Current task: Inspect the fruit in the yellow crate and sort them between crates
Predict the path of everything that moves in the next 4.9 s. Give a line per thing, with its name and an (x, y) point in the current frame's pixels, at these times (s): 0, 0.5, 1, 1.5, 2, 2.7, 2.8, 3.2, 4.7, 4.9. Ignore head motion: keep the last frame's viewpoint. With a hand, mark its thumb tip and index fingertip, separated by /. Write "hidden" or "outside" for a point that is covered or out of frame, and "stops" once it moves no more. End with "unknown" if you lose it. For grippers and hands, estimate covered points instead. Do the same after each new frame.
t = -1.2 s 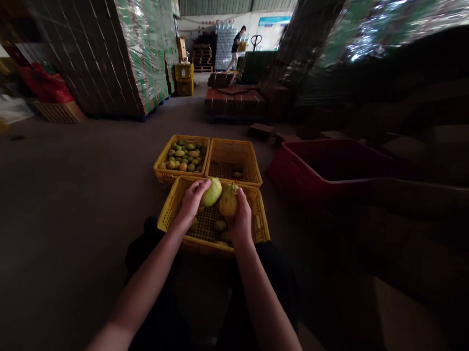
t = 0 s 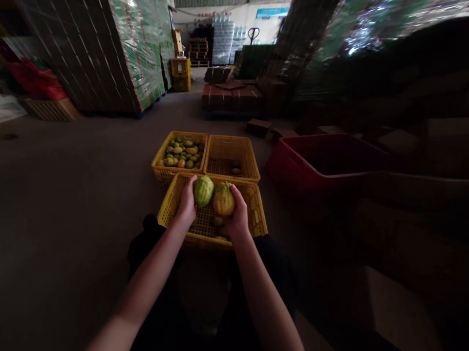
green bumpy lemon: (204, 190) (203, 190) (204, 188) (209, 199) (198, 188) (196, 188) (197, 189) (200, 189) (202, 187) (202, 185)
large ridged yellow lemon: (224, 200) (228, 197) (225, 199) (233, 204) (228, 201) (230, 200) (231, 200) (231, 201) (221, 202) (217, 203)
left hand: (196, 174)/(200, 178) (196, 174)/(202, 182) (195, 171)/(204, 177) (206, 181)/(216, 189) (191, 174)/(196, 177) (189, 183)/(197, 180) (188, 183)/(196, 179) (192, 183)/(203, 180) (193, 174)/(198, 177) (192, 175)/(196, 174)
right hand: (230, 184)/(224, 185) (237, 184)/(231, 185) (234, 183)/(233, 188) (250, 193)/(238, 190) (240, 187)/(232, 190) (239, 192)/(231, 191) (241, 193)/(234, 192) (241, 192)/(236, 192) (214, 198)/(221, 189) (206, 201)/(215, 189)

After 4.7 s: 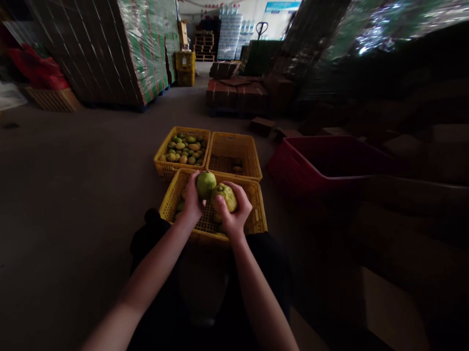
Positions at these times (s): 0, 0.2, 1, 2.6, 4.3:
green bumpy lemon: (206, 183) (206, 182) (205, 183) (221, 181) (207, 184)
large ridged yellow lemon: (225, 199) (222, 199) (232, 195) (238, 192) hidden
left hand: (197, 170)/(202, 173) (196, 171)/(201, 171) (196, 172)/(208, 171) (232, 190)/(221, 175) (202, 171)/(213, 177)
right hand: (219, 194)/(226, 186) (210, 198)/(220, 185) (244, 182)/(235, 181) (250, 180)/(239, 178) unknown

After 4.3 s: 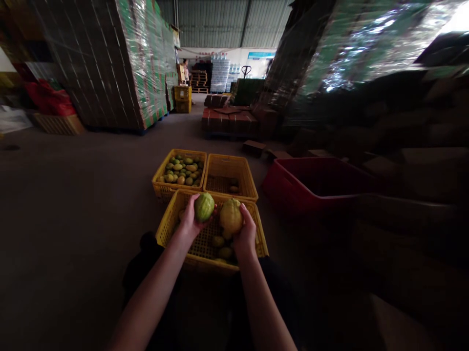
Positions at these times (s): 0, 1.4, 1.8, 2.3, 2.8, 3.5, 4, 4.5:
green bumpy lemon: (204, 207) (197, 208) (194, 204) (203, 209) (214, 215) (211, 212) (210, 293) hidden
large ridged yellow lemon: hidden (224, 216) (231, 211) (230, 211) (242, 217) (248, 218) (245, 224) (245, 225)
left hand: (200, 194)/(210, 199) (191, 198)/(195, 196) (190, 195)/(202, 190) (196, 198)/(202, 190) (208, 201)/(215, 195) (205, 202)/(212, 198) (196, 243)/(206, 248) (185, 200)/(182, 201)

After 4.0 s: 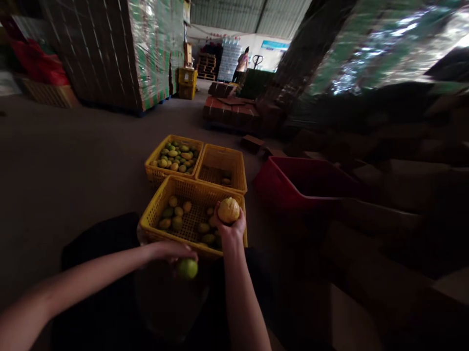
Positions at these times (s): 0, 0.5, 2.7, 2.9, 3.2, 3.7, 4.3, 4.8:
large green-yellow bumpy lemon: (177, 223) (177, 223) (183, 209) (219, 201) (227, 202) (241, 213) (216, 197) (211, 195)
yellow lemon with brown scar: (173, 201) (173, 201) (173, 201) (173, 201) (173, 201) (175, 202) (181, 184) (177, 192)
left hand: (181, 225)/(189, 230) (175, 184)/(172, 185) (161, 217)/(164, 219) (161, 218)/(163, 220) (168, 210)/(172, 210) (180, 201)/(180, 203) (183, 173)/(189, 185) (173, 173)/(182, 178)
right hand: (238, 206)/(234, 203) (238, 207)/(235, 204) (185, 206)/(189, 205) (224, 192)/(216, 194) (235, 193)/(222, 193) (245, 196)/(233, 197) (220, 187)/(216, 188) (216, 183)/(212, 185)

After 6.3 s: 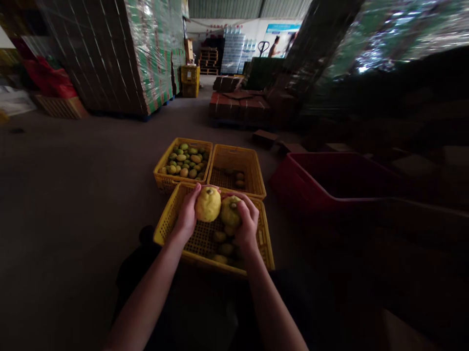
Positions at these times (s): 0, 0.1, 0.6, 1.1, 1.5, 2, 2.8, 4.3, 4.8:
large green-yellow bumpy lemon: (232, 212) (231, 215) (230, 214) (228, 215) (227, 215) (230, 215) (237, 216) (201, 193) (205, 208)
yellow lemon with brown scar: (208, 204) (207, 206) (203, 206) (202, 208) (202, 209) (204, 209) (210, 208) (244, 208) (227, 214)
left hand: (200, 183)/(212, 190) (201, 185)/(213, 194) (197, 185)/(204, 195) (197, 189)/(204, 197) (197, 192)/(202, 198) (200, 190)/(203, 192) (210, 186)/(216, 195) (191, 180)/(199, 180) (198, 188)/(207, 194)
right hand: (236, 200)/(228, 197) (242, 200)/(227, 199) (241, 197)/(226, 199) (239, 198)/(222, 200) (237, 199)/(222, 200) (240, 199)/(224, 201) (249, 196)/(235, 201) (262, 196)/(247, 192) (243, 198)/(228, 200)

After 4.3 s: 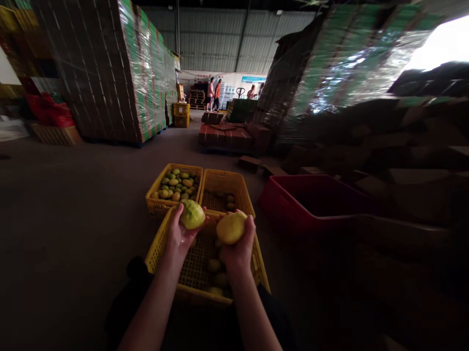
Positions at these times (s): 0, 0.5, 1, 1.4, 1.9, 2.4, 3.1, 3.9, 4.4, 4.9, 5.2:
large green-yellow bumpy lemon: (192, 215) (196, 230) (195, 233) (195, 232) (195, 232) (196, 231) (198, 230) (200, 225) (192, 228) (191, 222) (192, 222)
yellow lemon with brown scar: (231, 228) (216, 234) (214, 238) (215, 238) (214, 237) (216, 237) (219, 236) (221, 233) (222, 233) (217, 229) (221, 232)
left hand: (182, 203)/(190, 203) (189, 211)/(198, 216) (189, 214)/(201, 220) (190, 214)/(200, 221) (189, 215)/(200, 221) (190, 214)/(197, 218) (192, 212)/(193, 217) (203, 214)/(195, 215) (184, 214)/(190, 215) (182, 209)/(192, 211) (184, 209)/(194, 205)
right hand: (246, 216)/(233, 212) (229, 218)/(216, 221) (226, 227)/(212, 226) (225, 230)/(211, 226) (224, 229)/(211, 226) (225, 228)/(214, 225) (232, 224)/(218, 224) (233, 217)/(226, 226) (228, 213)/(226, 220) (224, 215)/(217, 217) (226, 221)/(222, 221)

